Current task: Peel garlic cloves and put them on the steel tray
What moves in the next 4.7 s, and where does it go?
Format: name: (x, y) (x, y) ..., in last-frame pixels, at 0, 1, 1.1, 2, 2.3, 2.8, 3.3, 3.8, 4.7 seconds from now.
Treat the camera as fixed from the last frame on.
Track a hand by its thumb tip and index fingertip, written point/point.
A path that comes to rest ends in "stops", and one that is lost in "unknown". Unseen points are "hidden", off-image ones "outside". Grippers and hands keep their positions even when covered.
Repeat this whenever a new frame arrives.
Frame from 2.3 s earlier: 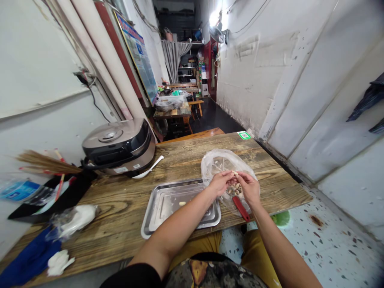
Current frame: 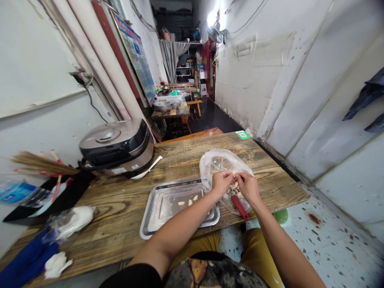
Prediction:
right hand: (238, 175)/(234, 177) (237, 176)/(235, 178) (238, 175)/(236, 178) (237, 177)/(236, 181) (237, 177)/(237, 184) (235, 178)/(233, 178) (236, 176)/(233, 179) (236, 177)/(233, 176) (238, 175)/(236, 178)

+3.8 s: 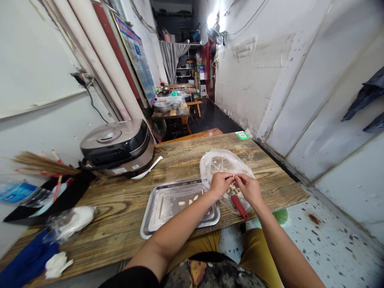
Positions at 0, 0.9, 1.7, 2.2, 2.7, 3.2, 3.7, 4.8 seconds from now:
left hand: (234, 178)/(239, 178) (234, 173)/(233, 172) (233, 173)/(232, 176) (235, 175)/(235, 178) (233, 178)/(234, 174) stops

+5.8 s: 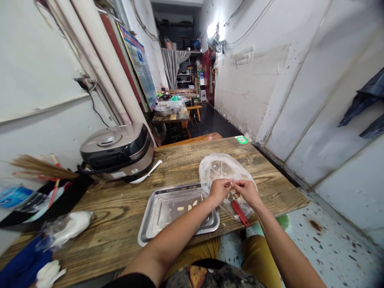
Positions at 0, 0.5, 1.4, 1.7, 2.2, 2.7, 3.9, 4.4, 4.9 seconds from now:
garlic clove: (231, 184) (232, 183) (197, 197) (195, 198) (193, 201) stops
garlic clove: hidden hidden hidden (235, 188) (230, 183) (229, 183) (233, 182) stops
left hand: (233, 187)/(237, 184) (234, 186)/(237, 183) (198, 196)/(202, 198) (201, 196)/(204, 196) (231, 184)/(232, 186) (229, 185)/(229, 187) (234, 185)/(236, 186) stops

